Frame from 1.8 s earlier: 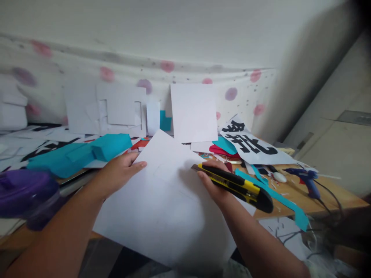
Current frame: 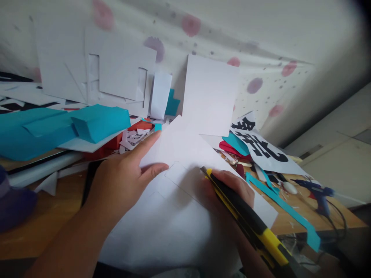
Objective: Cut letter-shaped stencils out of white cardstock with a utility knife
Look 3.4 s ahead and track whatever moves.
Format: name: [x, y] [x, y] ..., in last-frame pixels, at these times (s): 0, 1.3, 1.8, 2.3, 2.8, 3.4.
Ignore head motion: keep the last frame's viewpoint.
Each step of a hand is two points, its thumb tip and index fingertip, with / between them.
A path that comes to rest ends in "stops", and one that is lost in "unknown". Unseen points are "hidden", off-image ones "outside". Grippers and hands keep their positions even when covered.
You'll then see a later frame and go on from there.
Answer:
white cardstock sheet with cut lines: [177, 201] [178, 202] [178, 200] [179, 191] [158, 197] [154, 193]
yellow and black utility knife: [243, 218] [242, 228] [264, 227] outside [264, 207] [253, 216]
left hand: [164, 161]/[156, 135] [161, 160]/[157, 139] [161, 159]/[156, 136] [189, 91]/[179, 81] [200, 136]/[184, 134] [201, 137]/[183, 135]
right hand: [207, 181]/[213, 175] [208, 194]/[213, 190] [216, 195]/[220, 188] [312, 187]/[302, 166] [221, 190]/[221, 182] [210, 188]/[210, 184]

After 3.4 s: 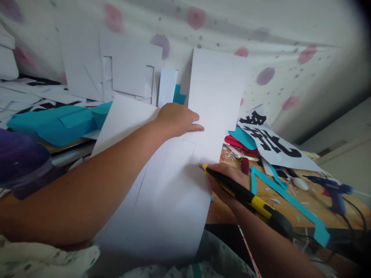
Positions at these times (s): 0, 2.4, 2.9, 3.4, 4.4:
white cardstock sheet with cut lines: [159, 178] [156, 184] [204, 160] [209, 214] [205, 202]
yellow and black utility knife: [246, 198] [264, 228] hidden [281, 196] [264, 198]
left hand: [203, 128]/[186, 127] [199, 139]/[182, 127] [197, 31]/[161, 51] [177, 172]/[171, 171] [169, 183]/[168, 169]
right hand: [208, 174]/[208, 169] [219, 190]/[219, 192] unknown

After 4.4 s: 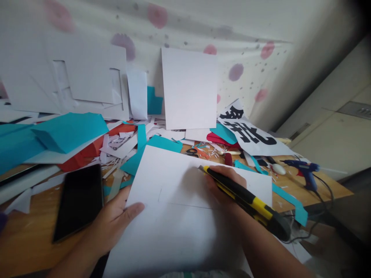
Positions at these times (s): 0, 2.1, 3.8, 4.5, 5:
white cardstock sheet with cut lines: [188, 212] hidden [183, 187] [171, 196] [168, 196]
yellow and black utility knife: [243, 198] [259, 227] [291, 198] [259, 209] [251, 232]
right hand: [208, 173]/[209, 171] [222, 199]/[223, 197] [258, 179]/[254, 173] [220, 185]/[223, 184] [214, 201]/[222, 194]

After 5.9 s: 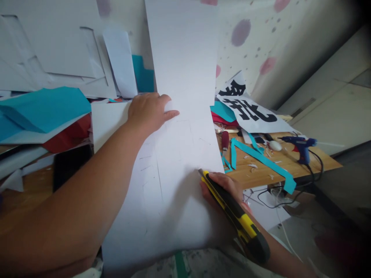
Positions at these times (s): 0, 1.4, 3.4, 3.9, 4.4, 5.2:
white cardstock sheet with cut lines: [161, 171] [160, 170] [165, 181] [186, 173] [167, 161] [196, 153]
yellow and black utility knife: [232, 210] [239, 221] [276, 190] [273, 183] [269, 197] [245, 183]
right hand: [205, 183]/[208, 177] [208, 191]/[210, 186] [248, 187]/[248, 180] [246, 174]/[243, 170] [244, 179]/[243, 177] [206, 181]/[210, 173]

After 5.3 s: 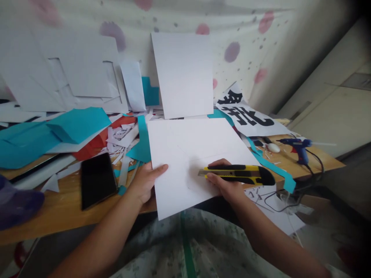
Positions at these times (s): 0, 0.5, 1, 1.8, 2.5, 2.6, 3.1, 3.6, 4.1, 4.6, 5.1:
white cardstock sheet with cut lines: [197, 157] [201, 159] [199, 158] [199, 158] [200, 158] [200, 159] [199, 157] [200, 157] [201, 157] [201, 161] [186, 161]
yellow and black utility knife: [238, 174] [228, 175] [227, 183] [228, 185] [228, 178] [229, 180] [224, 167] [224, 162] [226, 158] [243, 149] [242, 169]
left hand: [171, 165]/[169, 162] [186, 208]/[192, 189] [183, 205]/[192, 191] [182, 204]/[191, 190] [182, 205]/[191, 189] [182, 204]/[192, 189] [182, 206]/[190, 190] [183, 206]/[191, 190] [182, 205]/[190, 189] [161, 207]/[188, 192] [183, 218]/[195, 210]
right hand: [208, 174]/[211, 169] [199, 175]/[204, 169] [199, 183]/[202, 174] [201, 184]/[199, 176] [204, 183]/[202, 177] [204, 184]/[203, 177] [206, 181]/[201, 173] [209, 180]/[202, 173] [211, 176]/[206, 173] [220, 160]/[220, 156] [213, 166]/[215, 162]

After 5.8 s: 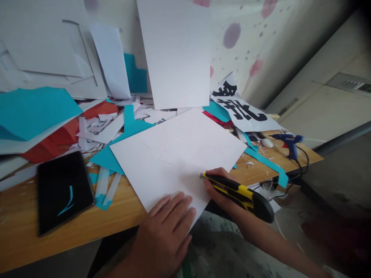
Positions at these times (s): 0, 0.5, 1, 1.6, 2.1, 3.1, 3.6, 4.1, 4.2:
white cardstock sheet with cut lines: [180, 158] [178, 158] [177, 159] [183, 162] [187, 161] [185, 159] stops
yellow and black utility knife: [238, 193] [243, 197] [248, 201] [269, 184] [277, 201] [234, 174] [228, 171] stops
left hand: [188, 228]/[197, 214] [189, 227]/[197, 213] [189, 227]/[197, 212] [191, 233]/[198, 213] [141, 262]/[154, 261] [181, 239]/[189, 215] [180, 235]/[191, 216] [177, 234]/[190, 216] [176, 235]/[190, 215]

